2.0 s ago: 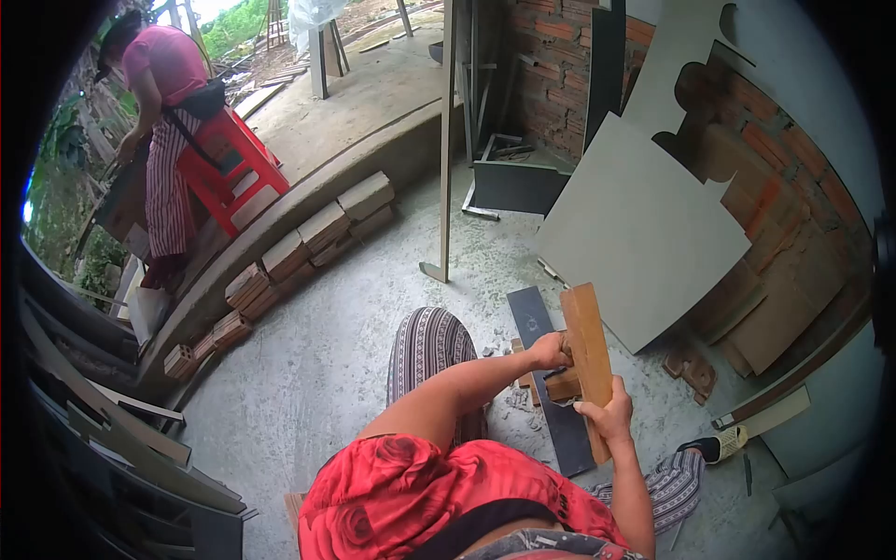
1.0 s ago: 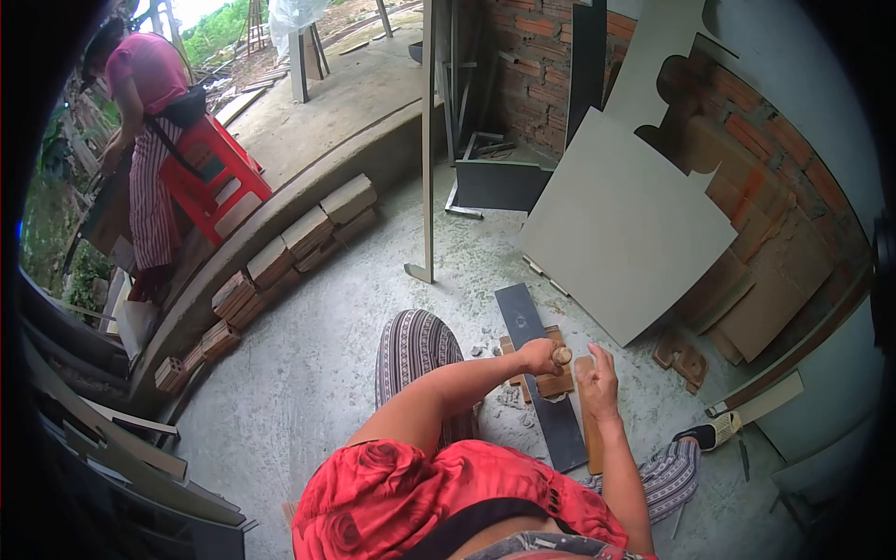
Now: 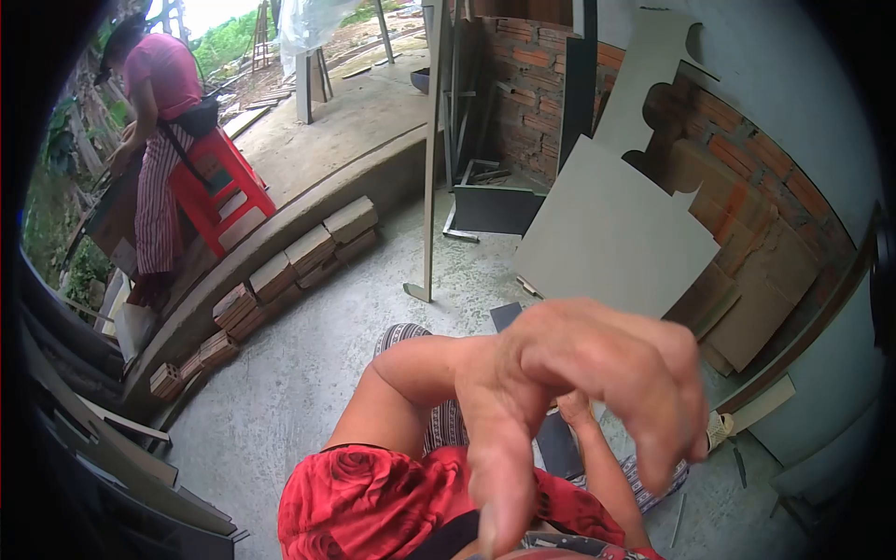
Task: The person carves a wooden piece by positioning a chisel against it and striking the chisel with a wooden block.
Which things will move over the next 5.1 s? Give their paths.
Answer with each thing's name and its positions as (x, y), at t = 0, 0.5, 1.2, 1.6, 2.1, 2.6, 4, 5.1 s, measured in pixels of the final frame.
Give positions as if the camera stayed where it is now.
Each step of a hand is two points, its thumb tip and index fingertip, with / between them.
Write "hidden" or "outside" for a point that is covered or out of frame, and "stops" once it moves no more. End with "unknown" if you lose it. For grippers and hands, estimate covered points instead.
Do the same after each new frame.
long wooden striking block: (579, 417) (579, 417) (579, 417) (579, 417) (579, 417) (587, 418) (534, 344) (553, 381)
wooden-handled chisel: hidden hidden (555, 383) (550, 380) (544, 363) (546, 356) hidden hidden
left hand: (441, 533)/(650, 483) outside/(506, 533) (526, 358)/(540, 324) (549, 390)/(549, 366) (553, 377)/(552, 359) (556, 368)/(552, 355) (551, 371)/(551, 355) (553, 373)/(553, 362)
right hand: (554, 396)/(555, 387) (548, 387)/(551, 376) (551, 382)/(562, 364) (542, 378)/(554, 367) (562, 376)/(572, 364) (575, 441)/(596, 430) (564, 396)/(580, 371) (568, 398)/(568, 396)

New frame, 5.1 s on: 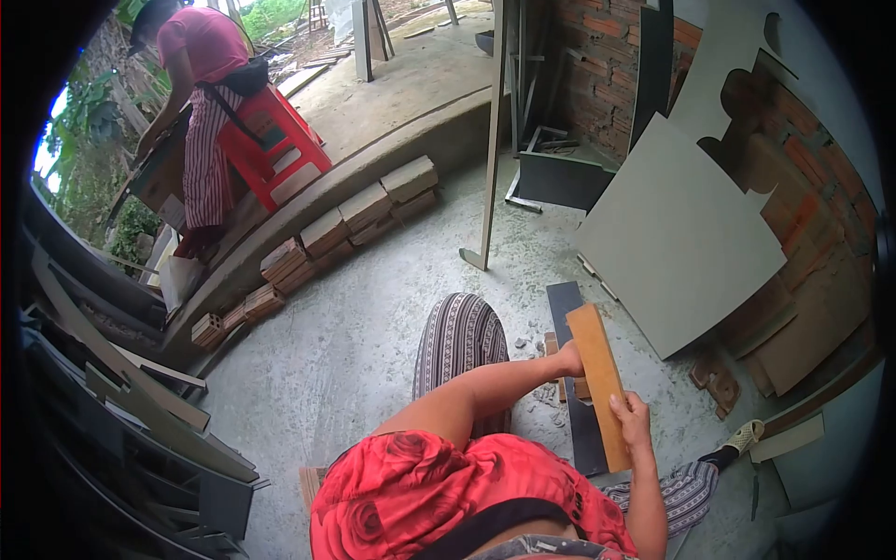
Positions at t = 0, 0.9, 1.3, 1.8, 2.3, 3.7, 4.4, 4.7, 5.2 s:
long wooden striking block: (602, 385) (612, 378) (615, 380) (623, 382) (624, 380) (620, 381) (620, 376) (629, 358) (557, 373)
right hand: (612, 397)/(612, 394) (628, 387)/(615, 392) (601, 411)/(616, 389) (609, 417)/(632, 389) (609, 415)/(633, 394) (601, 415)/(626, 394) (603, 412)/(625, 391) (611, 405)/(627, 376) (561, 429)/(585, 386)

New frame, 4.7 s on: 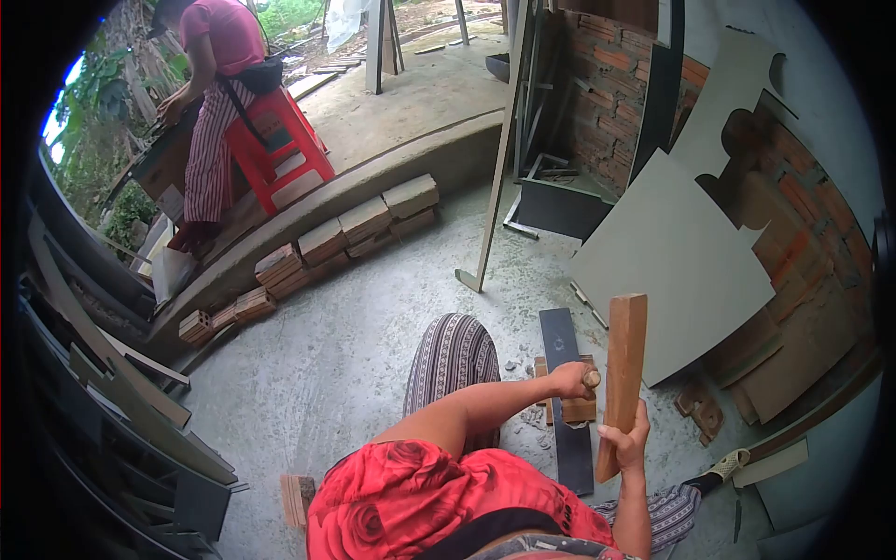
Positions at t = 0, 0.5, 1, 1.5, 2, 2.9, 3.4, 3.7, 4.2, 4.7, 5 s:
long wooden striking block: (623, 382) (553, 394) (559, 404) (574, 404) (567, 399) (565, 372) (615, 411) (614, 413) (629, 406) (633, 396) (602, 400)
wooden-handled chisel: (587, 379) (590, 386) (589, 387) (594, 387) (596, 387) (593, 372) (592, 385) (594, 386) (587, 360) (587, 368) (588, 369)
left hand: (589, 398)/(593, 382) (589, 401)/(588, 390) (587, 402)/(592, 389) (592, 400)/(591, 388) (596, 401)/(595, 388) (591, 389)/(594, 384) (589, 402)/(596, 386) (592, 402)/(597, 387) (594, 379)/(596, 366) stops
right hand: (602, 427)/(618, 401) (552, 449)/(577, 408) (552, 445)/(569, 411) (574, 435)/(570, 412) (563, 442)/(580, 404) (565, 444)/(598, 386) (599, 434)/(609, 424) (597, 431)/(611, 423) (612, 424)/(624, 417) (611, 429)/(633, 406) (586, 437)/(618, 415)

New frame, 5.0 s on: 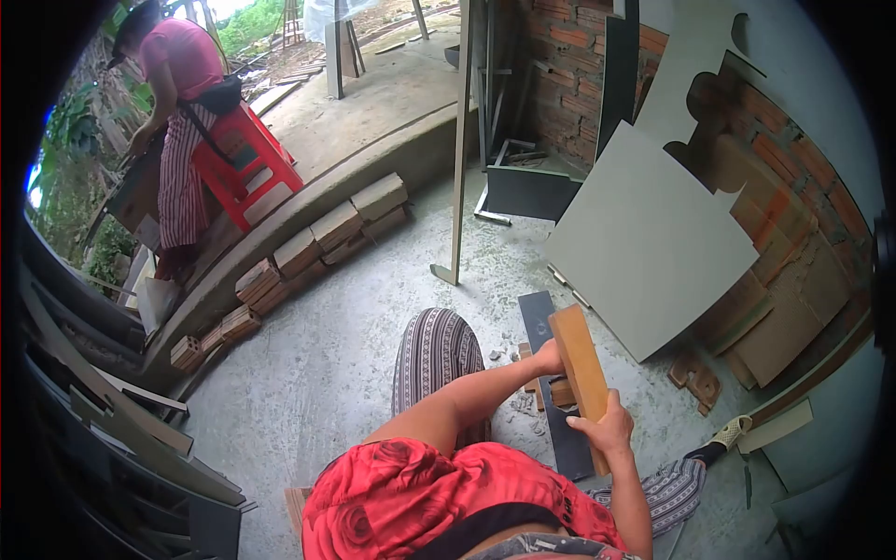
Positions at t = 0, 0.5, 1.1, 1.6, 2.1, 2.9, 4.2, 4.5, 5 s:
long wooden striking block: (587, 382) (625, 374) (592, 389) (637, 366) (610, 370) (592, 388) (590, 388) (588, 389) (614, 375)
right hand: (573, 421)/(605, 396) (587, 419)/(621, 386) (572, 422)/(604, 404) (597, 415)/(633, 388) (584, 418)/(614, 389) (576, 422)/(607, 403) (568, 422)/(598, 401) (568, 424)/(600, 401) (584, 421)/(621, 385)

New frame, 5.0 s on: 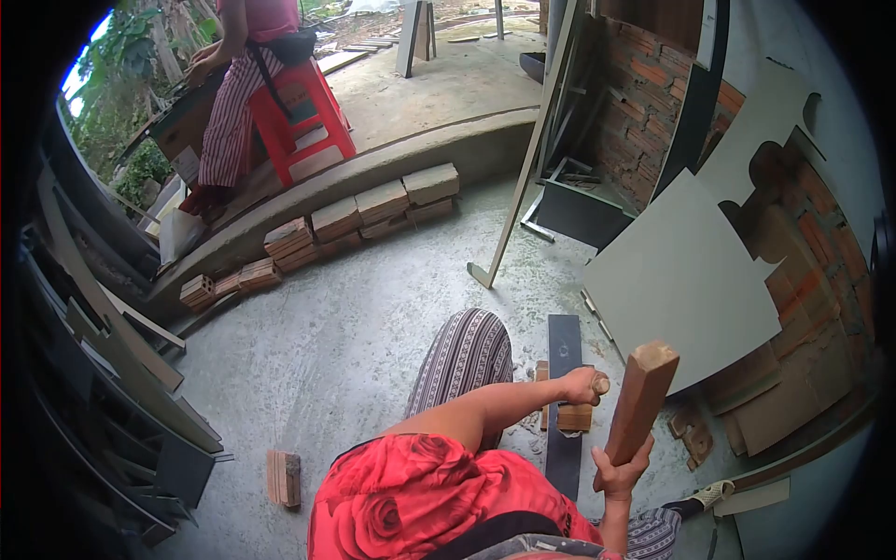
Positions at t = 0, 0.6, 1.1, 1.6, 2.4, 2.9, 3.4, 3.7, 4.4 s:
long wooden striking block: (634, 413) (607, 423) (608, 419) (607, 419) (632, 406) (607, 423) stops
right hand: (597, 450)/(637, 423) (582, 451)/(614, 436) (582, 447)/(613, 434) (582, 447)/(613, 435) (599, 445)/(633, 428) (582, 453)/(617, 439) stops

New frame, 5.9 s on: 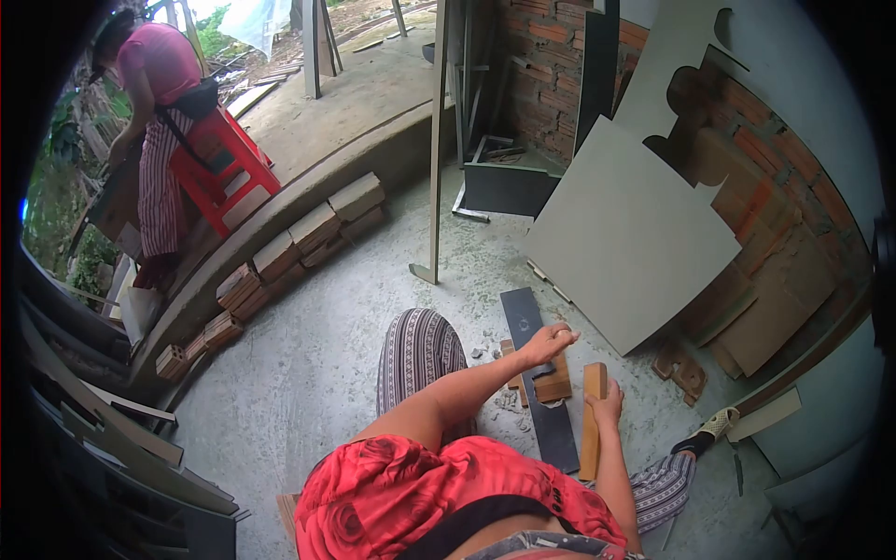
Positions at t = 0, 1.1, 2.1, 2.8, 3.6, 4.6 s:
wooden-handled chisel: (557, 343) (570, 347) (586, 344) (587, 354) (582, 367) (585, 353)
left hand: (575, 333)/(569, 342) (588, 355)/(576, 350) (563, 294)/(564, 308) (566, 314)/(564, 323) (561, 335)/(564, 334) (571, 314)/(562, 328)
right hand: (586, 403)/(613, 386) (571, 388)/(596, 365) (609, 382)/(617, 382) (616, 390)/(625, 390) (616, 396)/(625, 395) (609, 387)/(615, 393)

